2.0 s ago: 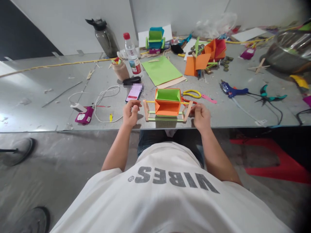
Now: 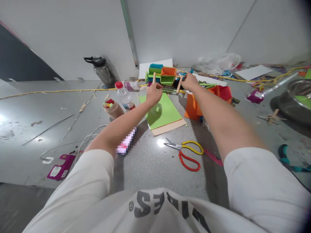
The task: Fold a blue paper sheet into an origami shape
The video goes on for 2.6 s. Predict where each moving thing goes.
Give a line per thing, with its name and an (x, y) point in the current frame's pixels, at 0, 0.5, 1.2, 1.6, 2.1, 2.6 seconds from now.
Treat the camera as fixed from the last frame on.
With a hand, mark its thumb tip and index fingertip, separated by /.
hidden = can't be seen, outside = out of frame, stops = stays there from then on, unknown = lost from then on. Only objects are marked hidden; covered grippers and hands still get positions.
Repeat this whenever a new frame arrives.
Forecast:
scissors with red and yellow handles: (185, 151) (185, 151) (187, 149) (192, 145) (193, 146) (189, 156)
left hand: (158, 91)/(162, 89) (159, 153)/(159, 150) (155, 159)/(156, 159) (135, 135)/(133, 131) unknown
right hand: (181, 81)/(184, 80) (178, 101)/(179, 100) (191, 153)/(191, 146) (196, 153)/(196, 144) (201, 149)/(201, 148) (198, 169)/(196, 163)

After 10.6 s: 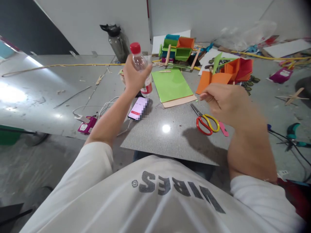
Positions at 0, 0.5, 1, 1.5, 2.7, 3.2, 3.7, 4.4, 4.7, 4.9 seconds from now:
stack of colored paper with green top sheet: (172, 87) (172, 87) (172, 87) (173, 83) (172, 82) (172, 82) (170, 82) stops
left hand: (150, 63)/(142, 62) (142, 60)/(132, 55) (169, 90)/(169, 79) (171, 99)/(171, 98) (173, 98)/(172, 98) (173, 97)/(173, 97) (172, 97)/(173, 97) (171, 95)/(172, 95) stops
right hand: (203, 96)/(203, 101) (200, 99)/(202, 103) (193, 100)/(191, 100) (184, 104)/(183, 103) (182, 103)/(178, 98) (177, 103)/(175, 98) (179, 103)/(177, 100) (178, 96)/(177, 92) (181, 90)/(184, 88) (180, 92)/(185, 85)

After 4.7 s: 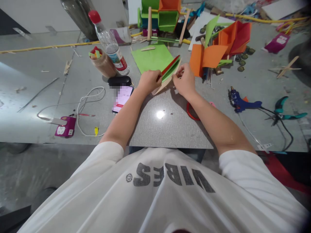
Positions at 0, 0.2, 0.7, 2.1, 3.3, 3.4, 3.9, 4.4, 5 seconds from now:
right hand: (170, 71)/(172, 69) (169, 74)/(174, 65) (172, 76)/(169, 76) (171, 87)/(167, 89) (169, 83)/(169, 84) (166, 83)/(169, 82) (165, 84)/(165, 72) (167, 84)/(163, 74) (169, 82)/(167, 85)

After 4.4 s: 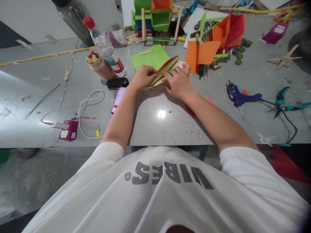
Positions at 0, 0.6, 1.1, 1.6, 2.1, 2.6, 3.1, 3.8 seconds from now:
left hand: (155, 77)/(157, 77) (158, 81)/(160, 80) (159, 83)/(162, 82) (160, 85)/(162, 84) (160, 85)/(163, 84) (160, 86)/(162, 85) (159, 85)/(162, 84) (161, 86)/(163, 84)
right hand: (164, 82)/(160, 73) (165, 81)/(165, 84) (166, 81)/(166, 84) (166, 81)/(166, 84) (166, 81)/(168, 85) stops

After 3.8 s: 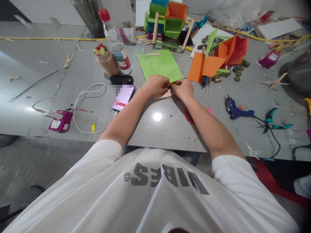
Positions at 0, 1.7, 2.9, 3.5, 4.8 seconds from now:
blue paper sheet: (170, 87) (178, 90) (174, 93) (166, 93) (179, 119)
left hand: (165, 89)/(166, 88) (170, 98)/(170, 92) (167, 93)/(168, 95) (151, 75)/(150, 79) (152, 99)/(152, 97)
right hand: (173, 87)/(172, 90) (188, 89)/(187, 96) (179, 96)/(178, 85) (176, 96)/(173, 99) (194, 145)/(192, 146)

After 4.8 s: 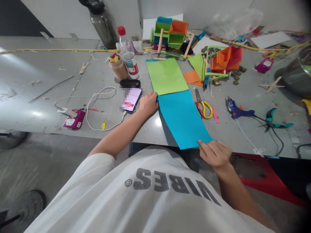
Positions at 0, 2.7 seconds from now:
blue paper sheet: (183, 119) (173, 126)

